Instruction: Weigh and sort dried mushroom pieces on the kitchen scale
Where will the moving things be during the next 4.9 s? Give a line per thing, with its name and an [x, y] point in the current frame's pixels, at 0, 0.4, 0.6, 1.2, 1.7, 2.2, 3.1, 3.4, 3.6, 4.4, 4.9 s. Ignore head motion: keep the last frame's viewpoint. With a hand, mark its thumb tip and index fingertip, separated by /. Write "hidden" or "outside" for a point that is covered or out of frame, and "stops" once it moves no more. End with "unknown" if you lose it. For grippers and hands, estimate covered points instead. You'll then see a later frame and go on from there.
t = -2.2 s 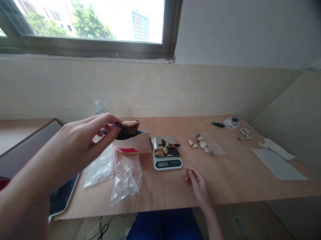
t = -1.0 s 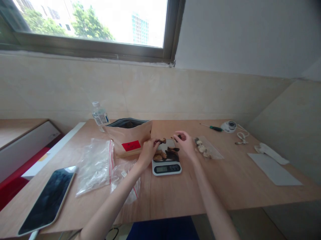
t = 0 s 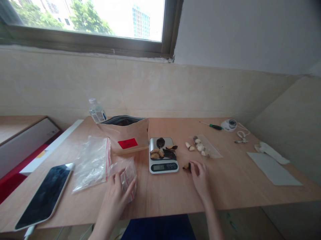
thin curved brown mushroom slice: [172, 147] [172, 147] [172, 147] [172, 147] [177, 146] [185, 160] stops
long black mushroom piece: [170, 154] [170, 154] [170, 154] [170, 154] [170, 154] [170, 154] [170, 154] [170, 154] [170, 154] [188, 152] [188, 154]
pair of white clove-like pieces: [190, 147] [190, 147] [190, 147] [190, 147] [190, 147] [190, 147] [188, 144] [176, 141] [167, 146] [171, 145] [171, 145]
left hand: [132, 179]/[126, 171] [130, 181]/[132, 176] [131, 181]/[133, 176] [130, 185]/[132, 177] stops
right hand: [192, 164]/[189, 162] [192, 164]/[189, 162] [192, 165]/[189, 162] [192, 159]/[189, 155] [179, 148]/[177, 145] [190, 148]/[188, 146] [188, 146]/[186, 143] [178, 143]/[176, 141] [169, 149]/[168, 145] [191, 153]/[192, 151] [194, 154]/[191, 153]

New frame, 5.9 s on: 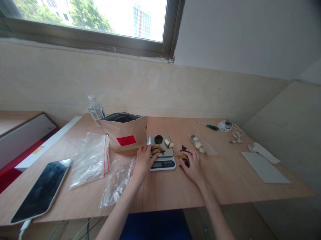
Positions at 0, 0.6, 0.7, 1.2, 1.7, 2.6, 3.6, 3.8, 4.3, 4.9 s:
dark mushroom piece with tan stem: [186, 163] [186, 167] [188, 169] [160, 150] [156, 152] stops
thin curved brown mushroom slice: [183, 156] [183, 156] [183, 156] [183, 156] [182, 159] [168, 151] stops
long black mushroom piece: [185, 149] [185, 149] [185, 149] [185, 149] [185, 149] [185, 149] [186, 151] [185, 147] [151, 140] [151, 144]
bunch of tan mushroom pieces: [157, 150] [178, 182] [182, 181] [180, 179] [180, 179] [181, 177] hidden hidden [197, 170] [197, 170]
small clear zip bag with red seal: [118, 181] [118, 181] [118, 181] [118, 181] [122, 180] [123, 178] stops
left hand: [156, 153]/[155, 147] [177, 186]/[179, 178] [178, 184]/[180, 176] [158, 188]/[165, 184] [121, 188]/[124, 180] [130, 182]/[131, 174] [136, 182]/[135, 176] [135, 182]/[136, 176] [135, 181]/[136, 176] [135, 177]/[134, 179]
right hand: [182, 159]/[182, 153] [183, 168]/[183, 164] [185, 168]/[184, 167] [157, 150]/[156, 149] [185, 160]/[180, 155] [181, 175]/[180, 167] [185, 152]/[185, 147] [183, 147]/[184, 143] [151, 139]/[153, 139] [148, 176]/[142, 171]

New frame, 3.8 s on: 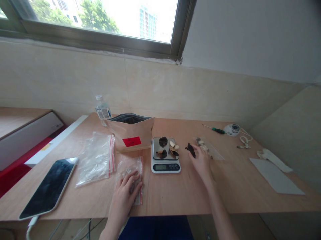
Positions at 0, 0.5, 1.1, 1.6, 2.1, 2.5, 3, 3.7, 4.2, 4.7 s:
thin curved brown mushroom slice: [173, 154] [173, 154] [173, 154] [173, 154] [173, 154] [174, 152] [176, 157] [188, 161] stops
long black mushroom piece: [191, 150] [156, 141] [157, 145] stops
small clear zip bag with red seal: [129, 179] [129, 178] [130, 179] [143, 181] [137, 180] [135, 182] [136, 181] [137, 184] stops
left hand: [140, 183]/[140, 177] [140, 183]/[141, 177] [140, 178]/[139, 180] [132, 184]/[128, 186] [131, 181]/[127, 180] [128, 184]/[125, 183] [130, 183]/[126, 182] [129, 184]/[126, 185] stops
right hand: [189, 150]/[190, 146] [156, 140]/[158, 140] [154, 178]/[148, 173] [151, 185]/[148, 188] [171, 175]/[167, 173] [174, 151]/[175, 145] [181, 157]/[179, 154] [194, 163]/[191, 161] stops

